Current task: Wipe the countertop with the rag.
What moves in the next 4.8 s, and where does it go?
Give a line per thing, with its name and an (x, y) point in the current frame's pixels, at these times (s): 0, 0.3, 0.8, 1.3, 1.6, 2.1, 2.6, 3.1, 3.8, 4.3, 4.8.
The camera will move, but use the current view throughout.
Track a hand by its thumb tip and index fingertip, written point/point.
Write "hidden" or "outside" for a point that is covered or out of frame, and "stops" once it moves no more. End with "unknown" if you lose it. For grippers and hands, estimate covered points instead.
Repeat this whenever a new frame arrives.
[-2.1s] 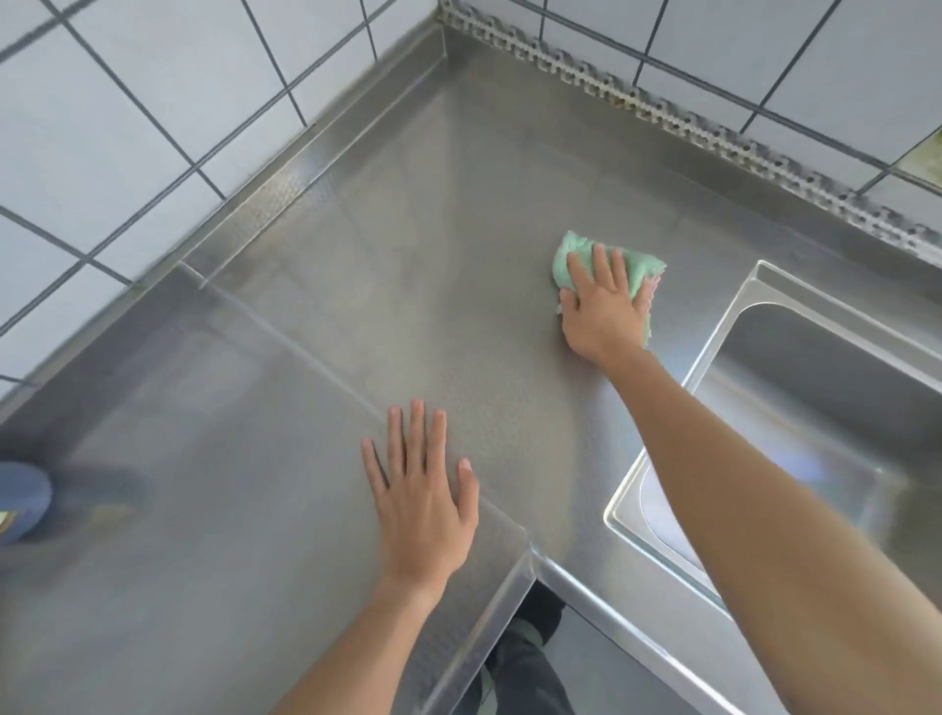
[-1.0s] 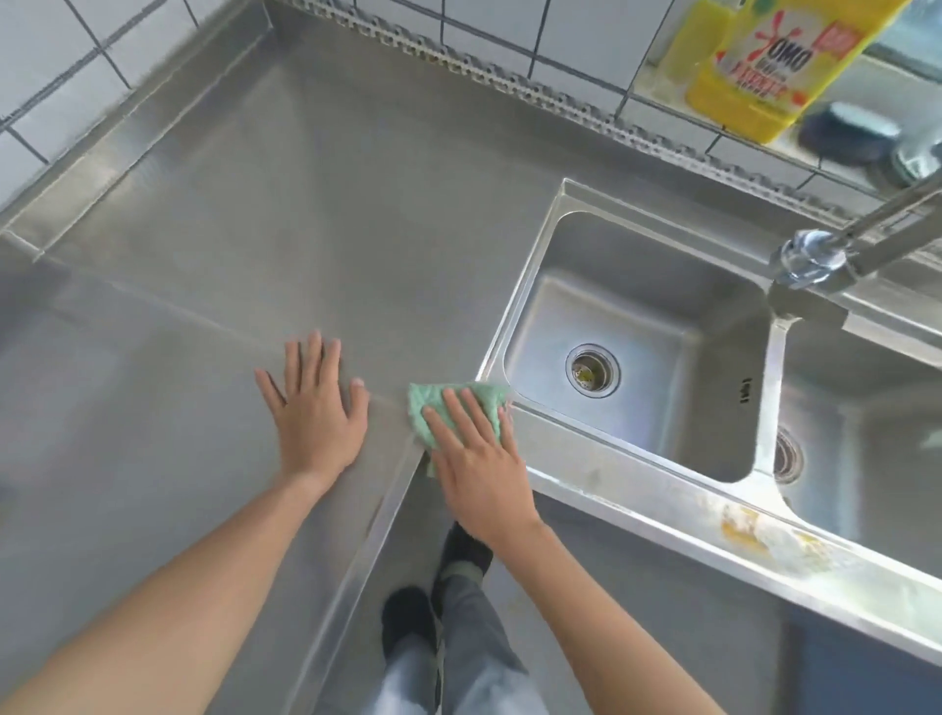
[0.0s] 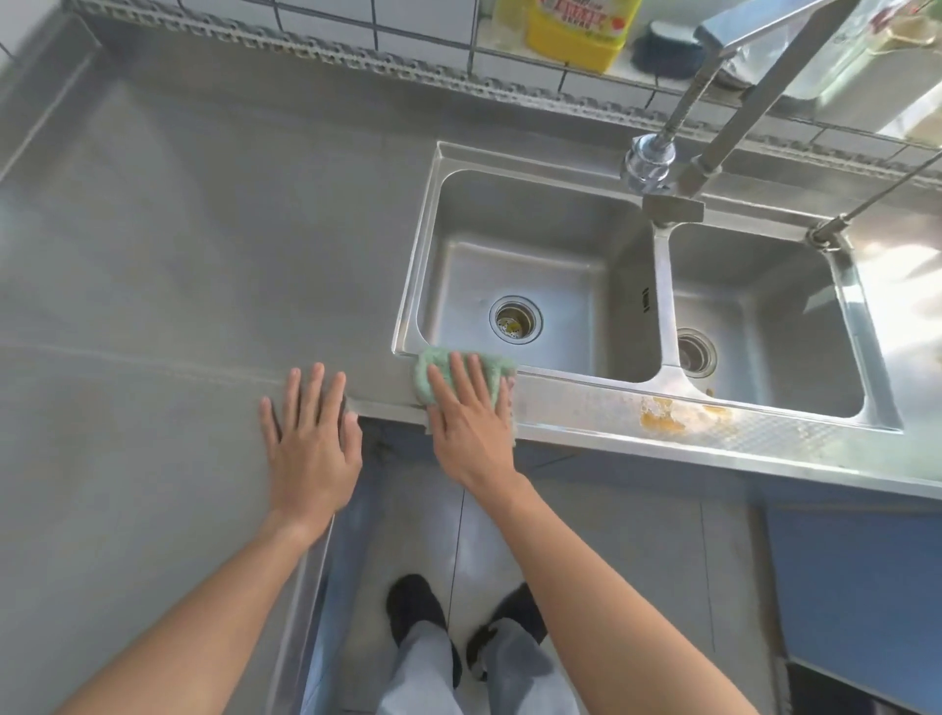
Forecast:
green rag: (464, 382) (562, 428) (648, 456) (635, 446) (696, 423) (752, 448) (649, 404) (640, 398) (729, 428) (881, 428) outside
left hand: (344, 415)/(332, 380) (428, 419)/(428, 380) (512, 406)/(501, 374) (563, 385)/(546, 363) (562, 388)/(548, 363) (560, 389)/(545, 361) (563, 390)/(547, 362) (560, 391)/(544, 361) (679, 421)/(680, 384) (810, 411)/(790, 382) (812, 417)/(783, 387)
right hand: (440, 404)/(438, 365) (544, 455)/(540, 415) (623, 487)/(627, 441) (616, 484)/(615, 439) (665, 436)/(672, 401) (728, 476)/(731, 434) (633, 430)/(627, 398) (610, 418)/(613, 385) (710, 456)/(706, 421) (853, 428)/(849, 405) outside

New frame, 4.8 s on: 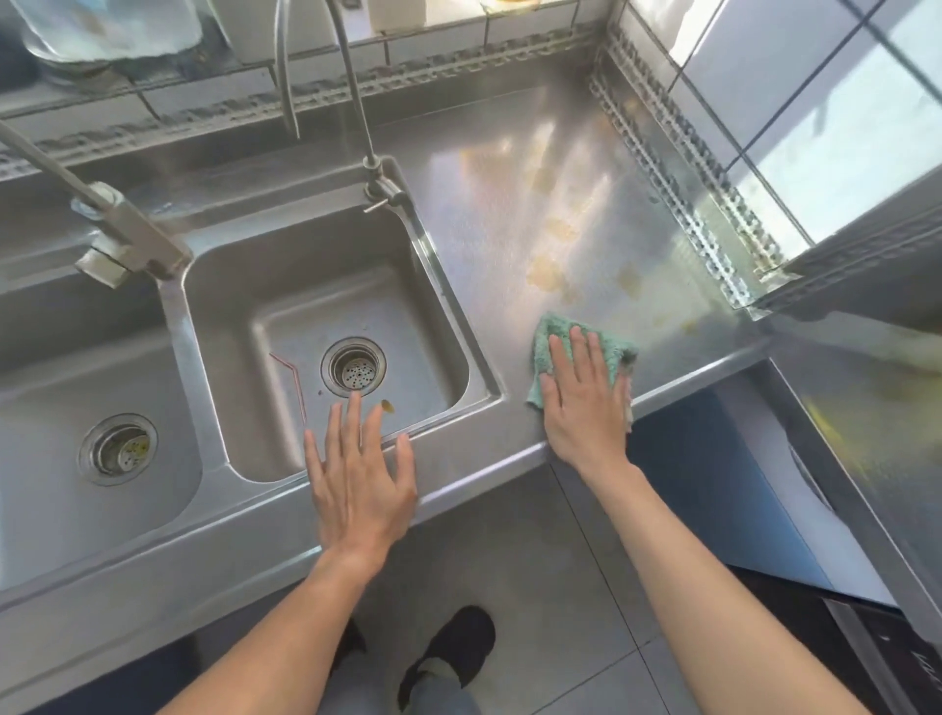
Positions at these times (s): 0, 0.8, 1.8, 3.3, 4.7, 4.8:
green rag: (581, 358) (518, 401) (709, 354) (572, 300) (604, 243) (627, 204)
left hand: (397, 440)/(373, 410) (398, 439)/(371, 414) (505, 358)/(463, 329) (510, 349)/(463, 322) (463, 222)/(414, 223) (464, 224)/(413, 224)
right hand: (552, 374)/(559, 334) (494, 436)/(492, 390) (692, 375)/(692, 337) (565, 336)/(545, 299) (594, 272)/(580, 244) (605, 232)/(605, 199)

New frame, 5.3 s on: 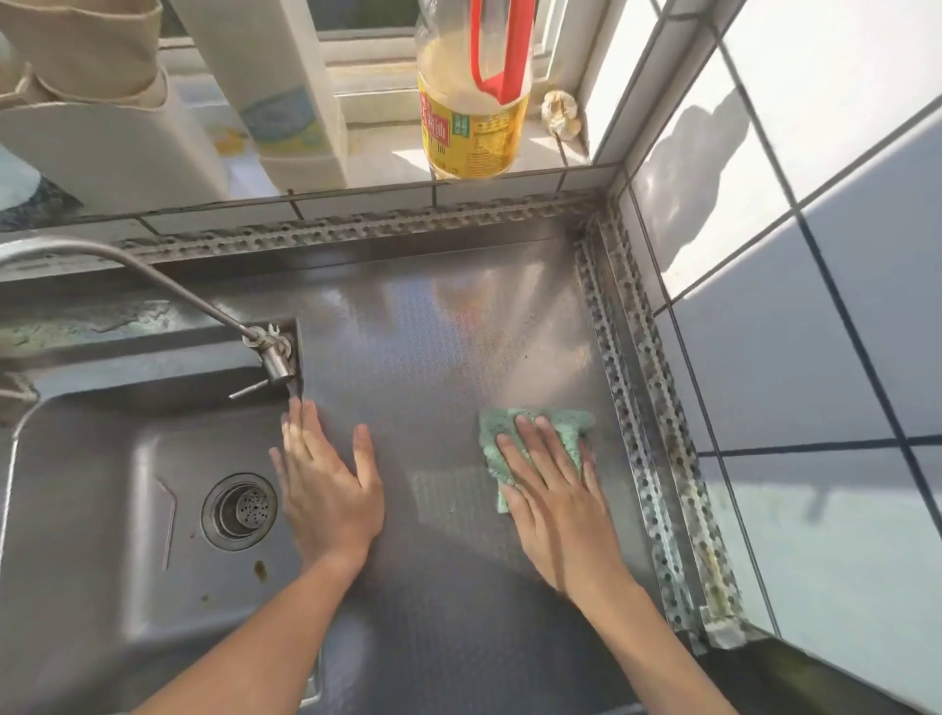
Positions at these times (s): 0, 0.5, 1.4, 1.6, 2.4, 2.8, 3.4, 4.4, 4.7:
green rag: (534, 447) (481, 425) (525, 281) (457, 293) (411, 456) (527, 457) (459, 627) (380, 665) outside
left hand: (356, 427)/(301, 408) (357, 429)/(302, 409) (357, 429)/(304, 410) (357, 429)/(304, 408) (330, 440)/(305, 408) (300, 659)/(302, 600) (276, 683)/(281, 632) (269, 686)/(283, 636) outside
right hand: (513, 485)/(508, 434) (461, 469)/(454, 418) (492, 302)/(500, 265) (419, 315)/(424, 277) (387, 505)/(376, 457) (489, 480)/(504, 432) (440, 689)/(431, 621) (353, 707)/(345, 643) outside

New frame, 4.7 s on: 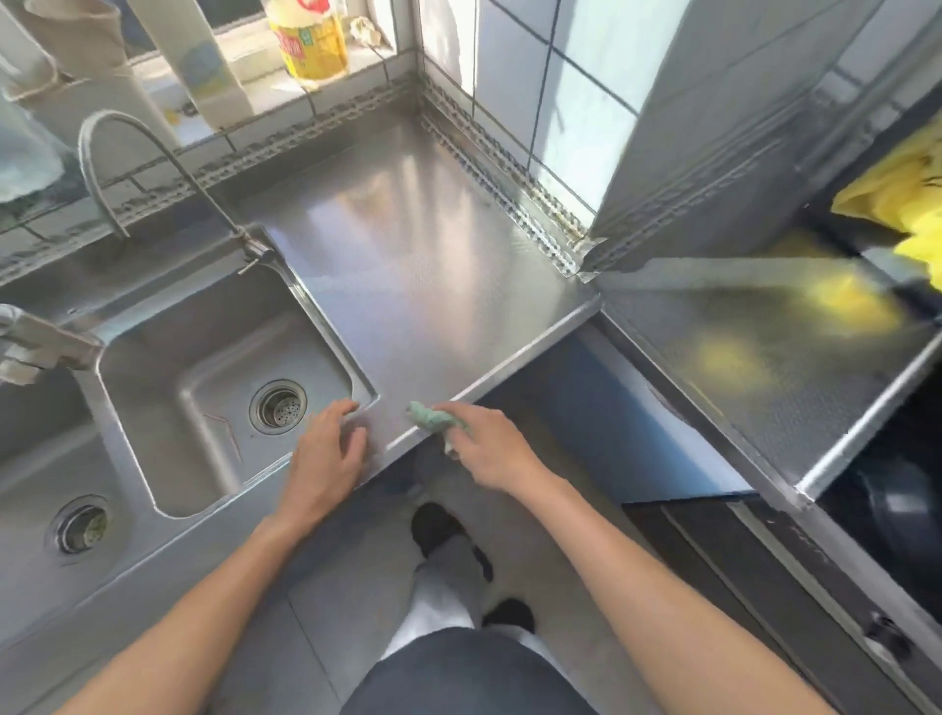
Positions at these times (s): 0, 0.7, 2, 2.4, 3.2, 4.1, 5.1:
green rag: (436, 420) outside (841, 401) (871, 376) (872, 376) (787, 347) (818, 287)
left hand: (359, 435)/(356, 413) (539, 591)/(553, 588) (630, 311)/(639, 315) (675, 310)/(687, 309) (647, 316)/(646, 289) stops
right hand: (455, 429)/(434, 412) outside/(805, 705) (840, 404)/(834, 383) (873, 386)/(862, 367) (833, 368)/(863, 357) (763, 358)/(768, 335) (786, 291)/(799, 274)

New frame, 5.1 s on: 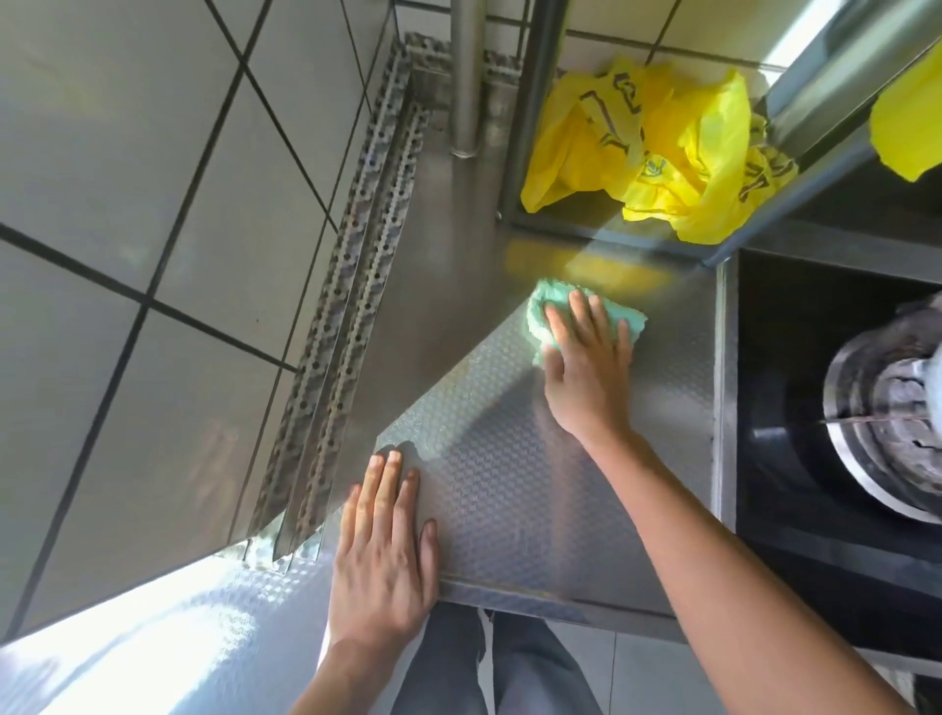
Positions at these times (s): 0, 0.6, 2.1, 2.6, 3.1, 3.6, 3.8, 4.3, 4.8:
green rag: (583, 321) (601, 345) (668, 416) (595, 507) (672, 318) (421, 306) (445, 393) (602, 382) (566, 534)
left hand: (421, 521)/(402, 472) (422, 523)/(403, 471) (422, 520)/(403, 472) (422, 519)/(402, 472) (420, 520)/(402, 473) (422, 519)/(405, 471) (422, 522)/(405, 471) (427, 523)/(405, 472) (387, 563)/(385, 512)
right hand: (555, 349)/(554, 310) (581, 381)/(574, 339) (626, 428)/(640, 387) (580, 548)/(566, 498) (633, 326)/(649, 290) (398, 347)/(384, 304) (443, 438)/(418, 399) (557, 402)/(564, 360) (558, 579)/(538, 524)

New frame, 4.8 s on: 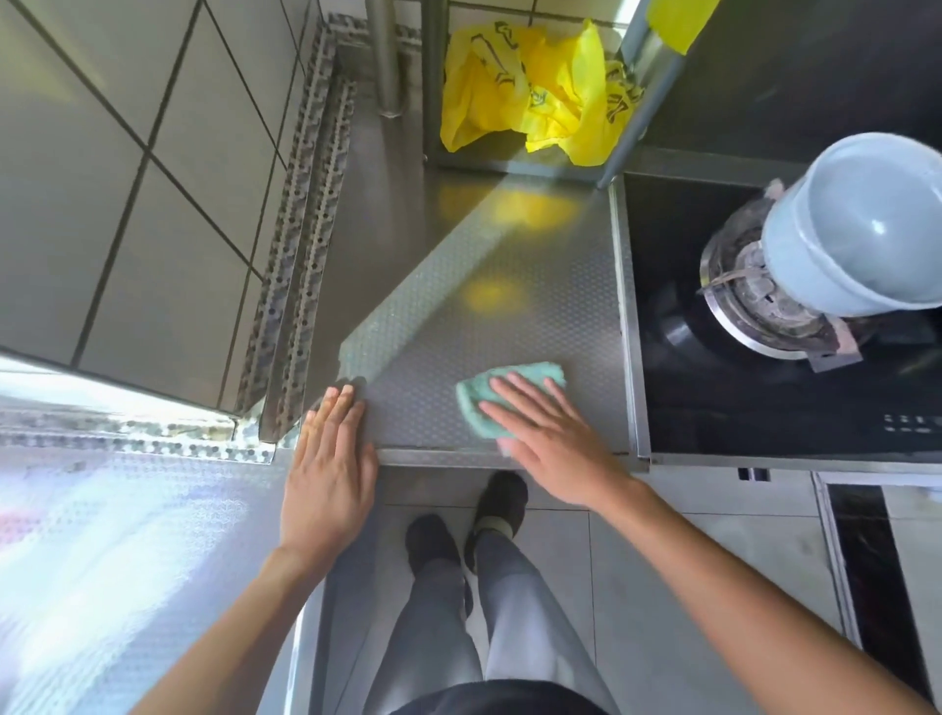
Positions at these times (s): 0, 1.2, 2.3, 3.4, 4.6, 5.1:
green rag: (509, 398) (589, 310) (442, 296) (582, 399) (754, 418) (777, 506)
left hand: (361, 443)/(354, 404) (399, 357)/(374, 328) (406, 357)/(377, 327) (342, 473)/(338, 429) (544, 543)/(542, 521) outside
right hand: (507, 435)/(486, 396) (566, 337)/(567, 300) (440, 332)/(421, 302) (576, 432)/(562, 393) (779, 432)/(740, 399) (805, 500)/(761, 500)

